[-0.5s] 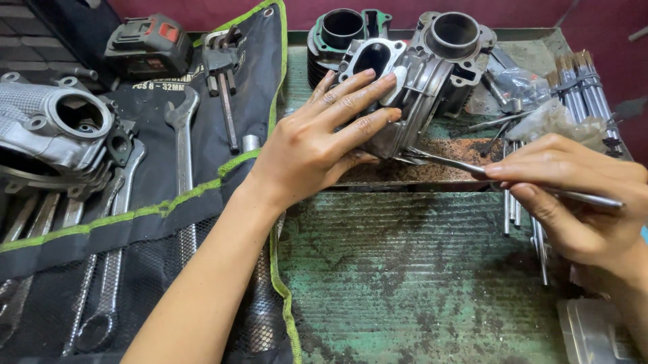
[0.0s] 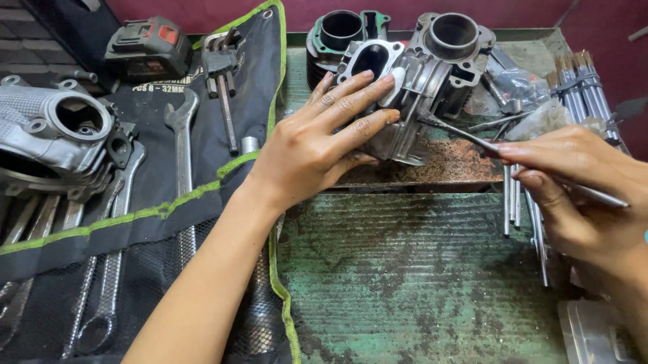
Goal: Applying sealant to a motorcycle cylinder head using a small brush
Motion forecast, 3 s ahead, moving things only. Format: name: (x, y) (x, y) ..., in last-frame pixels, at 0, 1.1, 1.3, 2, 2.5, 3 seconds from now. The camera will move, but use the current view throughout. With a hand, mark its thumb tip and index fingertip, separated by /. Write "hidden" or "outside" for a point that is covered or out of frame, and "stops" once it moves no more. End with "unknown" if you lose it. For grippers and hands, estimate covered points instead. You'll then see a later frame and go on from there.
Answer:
small metal-handled brush: (522, 161) (523, 170) (538, 163) (510, 172) (511, 172) (512, 181)
right hand: (522, 171)/(508, 153) (521, 178)/(504, 161) (545, 175)/(517, 156) (505, 177)/(493, 163) (508, 181)/(490, 163) (508, 194)/(487, 174)

